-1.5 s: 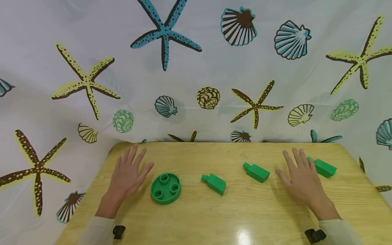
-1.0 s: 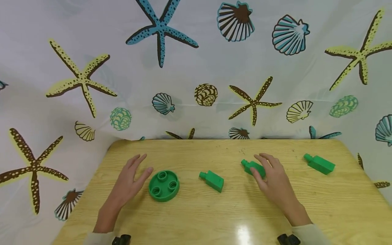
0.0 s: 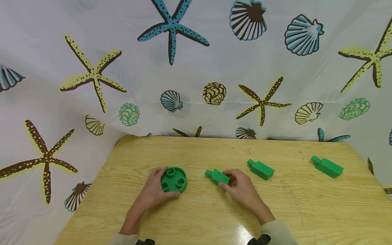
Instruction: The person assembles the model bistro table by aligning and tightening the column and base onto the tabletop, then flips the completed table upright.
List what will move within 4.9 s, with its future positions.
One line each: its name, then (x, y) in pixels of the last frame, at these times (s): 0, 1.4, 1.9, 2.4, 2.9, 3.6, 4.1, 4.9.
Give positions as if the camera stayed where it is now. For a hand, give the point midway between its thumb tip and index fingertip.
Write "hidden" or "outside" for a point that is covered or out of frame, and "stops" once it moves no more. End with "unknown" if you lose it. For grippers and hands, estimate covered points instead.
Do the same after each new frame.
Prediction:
round green seat with three sockets: (174, 180) (212, 182) (215, 187) stops
green leg with threaded tip: (218, 178) (238, 169) (240, 172) (233, 177) (232, 177) (231, 179) (229, 181) (227, 183)
left hand: (166, 173) (201, 175) stops
right hand: (208, 172) (227, 161) (228, 161) (222, 167) (220, 168) (217, 170) (214, 171) (218, 172)

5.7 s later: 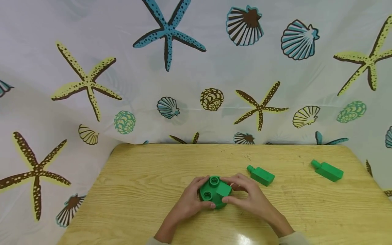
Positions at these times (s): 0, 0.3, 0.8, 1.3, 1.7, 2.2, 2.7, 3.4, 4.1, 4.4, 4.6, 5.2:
green leg with threaded tip: (222, 193) (222, 193) (221, 192) (221, 189) (222, 187) (222, 185) (226, 186) (228, 188) (228, 190) stops
right hand: (210, 182) (209, 182) (210, 180) (208, 177) (207, 175) (209, 175) (211, 174) (218, 177) (216, 180) (214, 182) (214, 182) (219, 179)

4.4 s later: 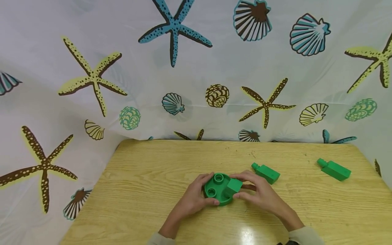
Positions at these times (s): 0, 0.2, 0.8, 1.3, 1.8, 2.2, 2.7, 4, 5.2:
round green seat with three sockets: (219, 189) (219, 189) (219, 189) (220, 190) (221, 186) (225, 181) (226, 182) stops
green leg with threaded tip: (232, 189) (232, 188) (232, 189) (231, 188) (231, 186) (226, 186) (221, 184) (216, 180) (216, 179)
green leg with threaded tip: (266, 173) (266, 173) (266, 173) (266, 173) (267, 173) (267, 174) (266, 172) (250, 173) (243, 177)
left hand: (205, 179) (205, 180) (204, 179) (219, 177) (223, 177) (215, 174) (214, 178) (208, 170) (208, 170)
right hand: (218, 179) (218, 179) (223, 176) (245, 164) (254, 168) (253, 167) (253, 163) (238, 163) (229, 167)

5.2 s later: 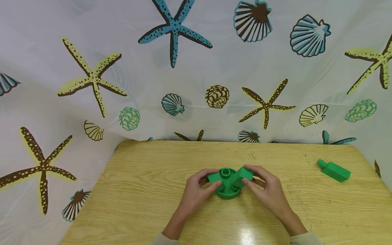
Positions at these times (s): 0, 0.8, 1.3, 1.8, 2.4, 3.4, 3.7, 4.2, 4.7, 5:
green leg with threaded tip: (243, 178) (242, 177) (240, 178) (240, 179) (239, 180) (235, 182) (234, 181) (232, 181) (233, 178) (234, 177)
right hand: (229, 168) (228, 168) (226, 169) (226, 172) (227, 172) (224, 174) (221, 173) (221, 171) (219, 168) (218, 166)

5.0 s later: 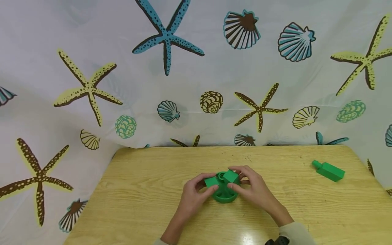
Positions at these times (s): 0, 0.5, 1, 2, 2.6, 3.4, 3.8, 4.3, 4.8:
green leg with threaded tip: (213, 184) (213, 184) (213, 184) (213, 184) (213, 186) (214, 185) (209, 183) (212, 183) (217, 174)
green leg with threaded tip: (230, 181) (232, 181) (235, 180) (237, 184) (237, 185) (237, 185) (237, 186) (239, 185) (228, 194)
left hand: (205, 174) (205, 174) (205, 174) (205, 175) (204, 177) (206, 176) (224, 177) (228, 178) (219, 185)
right hand: (215, 170) (217, 170) (221, 170) (225, 177) (221, 178) (226, 174) (252, 161) (285, 156) (311, 160)

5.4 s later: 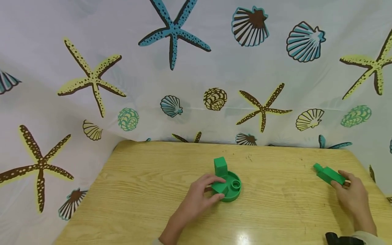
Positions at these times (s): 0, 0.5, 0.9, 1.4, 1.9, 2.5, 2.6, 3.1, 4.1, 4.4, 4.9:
green leg with threaded tip: (220, 188) (219, 185) (218, 183) (218, 183) (216, 182) stops
green leg with threaded tip: (330, 175) (334, 171) (328, 165) (317, 166) (303, 167) (290, 165) (287, 165) (274, 170) (252, 174) (245, 176) (241, 178)
left hand: (212, 182) (210, 178) (210, 176) (210, 176) (209, 173) stops
right hand: (312, 169) (314, 166) (309, 163) (301, 162) (290, 162) (278, 160) (275, 160) (261, 162) (241, 166) (235, 166) (229, 170)

